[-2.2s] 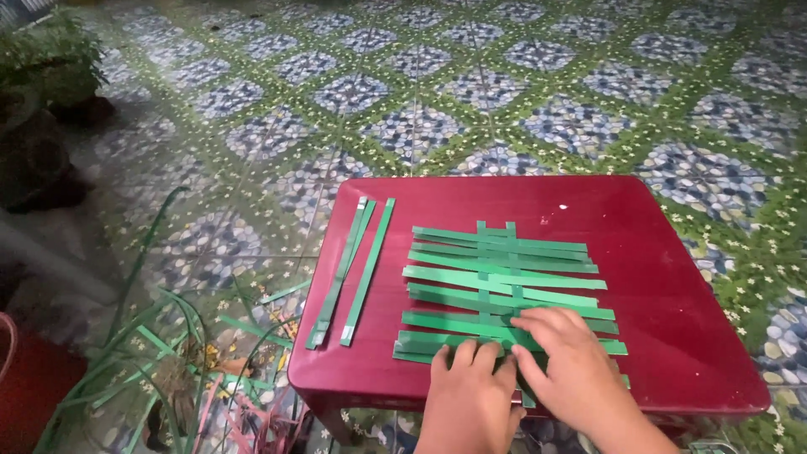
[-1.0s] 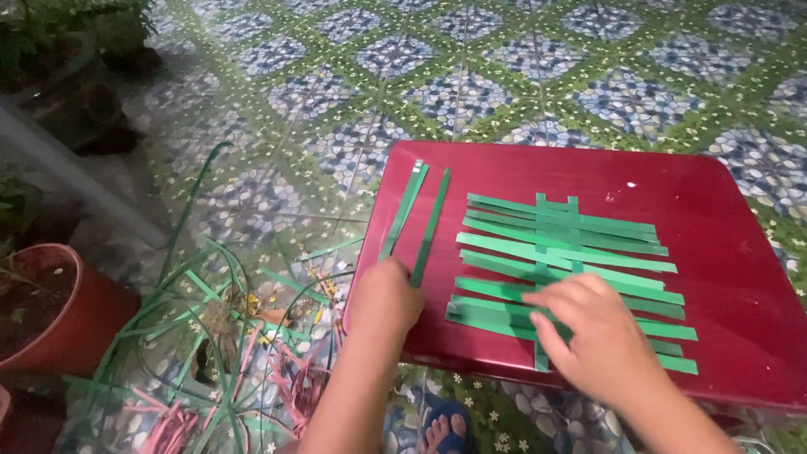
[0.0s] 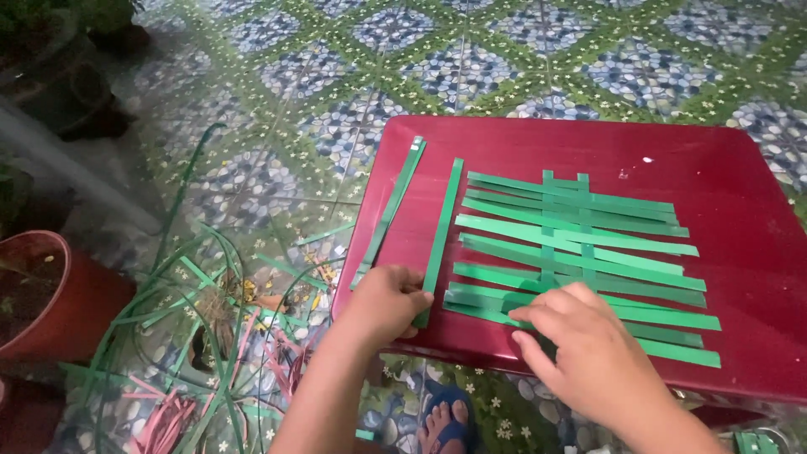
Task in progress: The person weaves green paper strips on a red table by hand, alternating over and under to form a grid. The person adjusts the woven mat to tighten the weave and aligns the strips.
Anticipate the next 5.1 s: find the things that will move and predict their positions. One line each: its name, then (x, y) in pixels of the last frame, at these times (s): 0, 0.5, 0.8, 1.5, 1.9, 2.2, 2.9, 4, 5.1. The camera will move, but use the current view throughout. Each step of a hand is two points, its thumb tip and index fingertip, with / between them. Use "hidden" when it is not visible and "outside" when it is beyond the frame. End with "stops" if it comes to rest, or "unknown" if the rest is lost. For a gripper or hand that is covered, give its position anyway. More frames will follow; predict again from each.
woven green strip mat: (570, 262) (569, 263) (571, 263) (568, 259) (600, 258) (609, 258) (587, 240) (595, 237) (591, 232)
single green strip: (441, 238) (437, 237) (441, 228) (466, 233) stops
left hand: (429, 292)/(422, 281) (423, 293)/(420, 276) (453, 252)/(444, 237) (552, 182)/(557, 175) (536, 188)/(535, 180) (524, 206)/(522, 194) (511, 245)/(497, 248) (532, 255)/(520, 217) (647, 349)/(619, 278)
right hand: (515, 339)/(515, 319) (522, 364)/(524, 354) (539, 367)/(550, 353) (535, 349)/(566, 336) (625, 343)/(643, 314) (649, 333)/(661, 303) (685, 277)/(667, 261) (652, 259)/(670, 239) (674, 249)/(678, 236)

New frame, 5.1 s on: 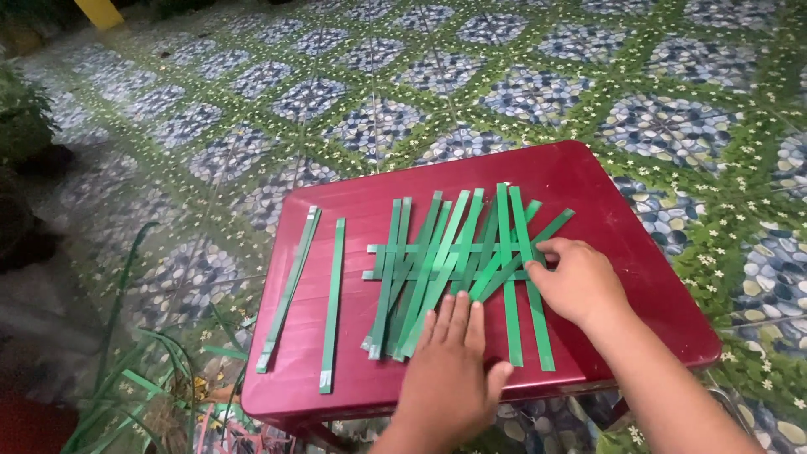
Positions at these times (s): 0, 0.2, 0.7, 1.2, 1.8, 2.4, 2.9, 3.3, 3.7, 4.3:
woven green strip mat: (459, 265) (446, 264) (442, 265) (448, 265) (461, 260) (457, 264) (455, 270) stops
left hand: (514, 361)/(481, 302) (541, 384)/(500, 321) (499, 356)/(477, 300) (374, 255)/(362, 247) (417, 277)/(403, 249) (472, 363)/(486, 333) (499, 378)/(485, 349) (510, 390)/(481, 360) (470, 360)/(462, 326) (441, 364)/(439, 316)
right hand: (530, 262)/(538, 248) (530, 268)/(529, 240) (508, 268)/(519, 237) (513, 284)/(530, 245) (512, 294)/(540, 266) (514, 302)/(522, 276) (517, 349)/(502, 295) (502, 345)/(500, 298) (505, 345)/(501, 305) (500, 348)/(509, 325)

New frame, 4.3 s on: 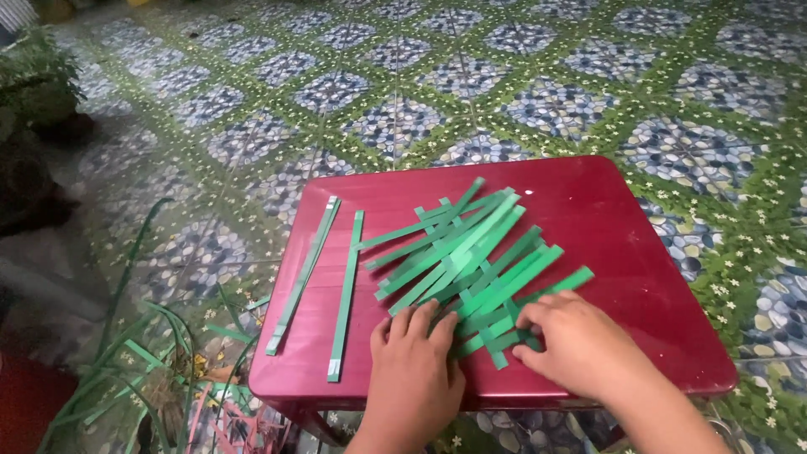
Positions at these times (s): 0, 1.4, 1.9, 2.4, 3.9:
left hand: (452, 364)/(454, 316) (396, 342)/(422, 315) (446, 368)/(437, 320) (457, 379)/(429, 327) (451, 368)/(418, 313)
right hand: (514, 354)/(523, 332) (515, 340)/(513, 318) (517, 342)/(520, 321) (521, 343)/(524, 325) (517, 310)/(512, 286)

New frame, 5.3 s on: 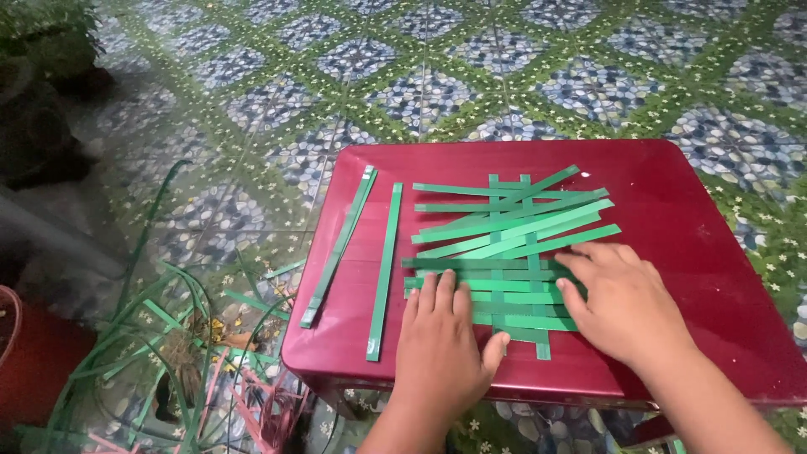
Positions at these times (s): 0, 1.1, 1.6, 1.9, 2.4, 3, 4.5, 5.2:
left hand: (509, 333)/(464, 284) (512, 331)/(460, 273) (513, 330)/(460, 274) (512, 330)/(460, 277) (528, 331)/(481, 266) (534, 328)/(483, 266) (547, 312)/(501, 245) (547, 306)/(502, 244)
right hand: (562, 282)/(560, 256) (557, 280)/(559, 254) (563, 279)/(564, 257) (554, 274)/(553, 245) (544, 262)/(542, 238) (545, 265)/(542, 241) (547, 264)/(548, 246) (556, 260)/(556, 238)

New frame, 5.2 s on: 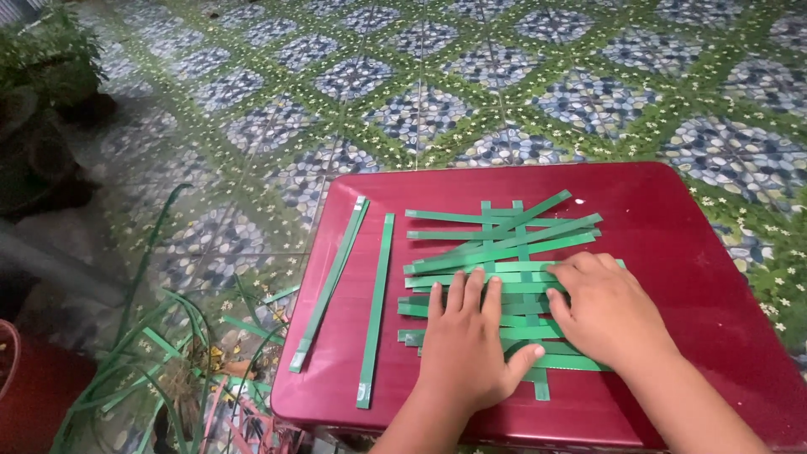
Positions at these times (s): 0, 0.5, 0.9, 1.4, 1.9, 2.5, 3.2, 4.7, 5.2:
left hand: (541, 346)/(494, 279) (541, 345)/(493, 279) (540, 335)/(491, 273) (540, 333)/(487, 267) (541, 334)/(488, 266) (541, 333)/(489, 266) (541, 332)/(488, 266) (542, 332)/(489, 265) (538, 332)/(488, 258)
right hand: (551, 292)/(551, 269) (548, 295)/(551, 269) (554, 253)/(548, 233) (557, 261)/(548, 247) (551, 249)/(547, 231) (546, 233)/(543, 223) (561, 223)/(569, 217) (564, 234)/(564, 218) (487, 252)/(501, 231)

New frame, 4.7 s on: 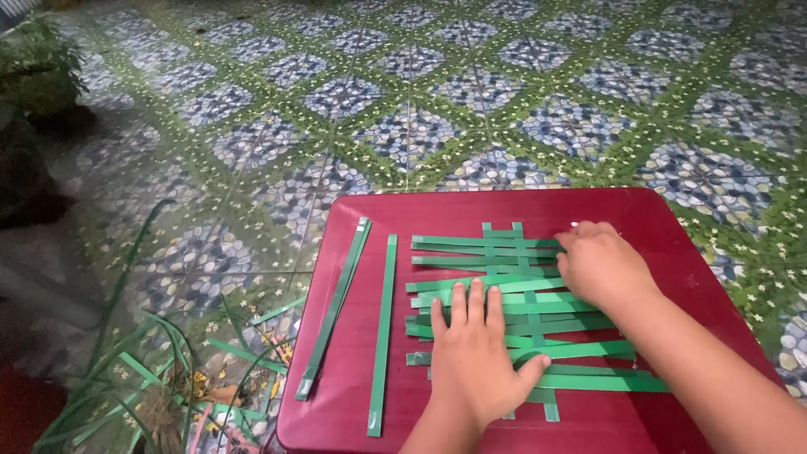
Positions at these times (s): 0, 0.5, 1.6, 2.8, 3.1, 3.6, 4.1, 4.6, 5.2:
left hand: (549, 354)/(495, 287) (545, 354)/(494, 280) (541, 355)/(493, 281) (538, 353)/(494, 286) (541, 354)/(494, 285) (533, 349)/(495, 287) (538, 350)/(493, 286) (539, 349)/(494, 289) (533, 344)/(495, 289)
right hand: (562, 256)/(560, 240) (492, 274)/(503, 253) (490, 277)/(505, 250) (497, 285)/(503, 261) (497, 283)/(504, 264) (487, 290)/(500, 271) (485, 283)/(501, 266) (506, 302)/(519, 275) (499, 298)/(513, 276)

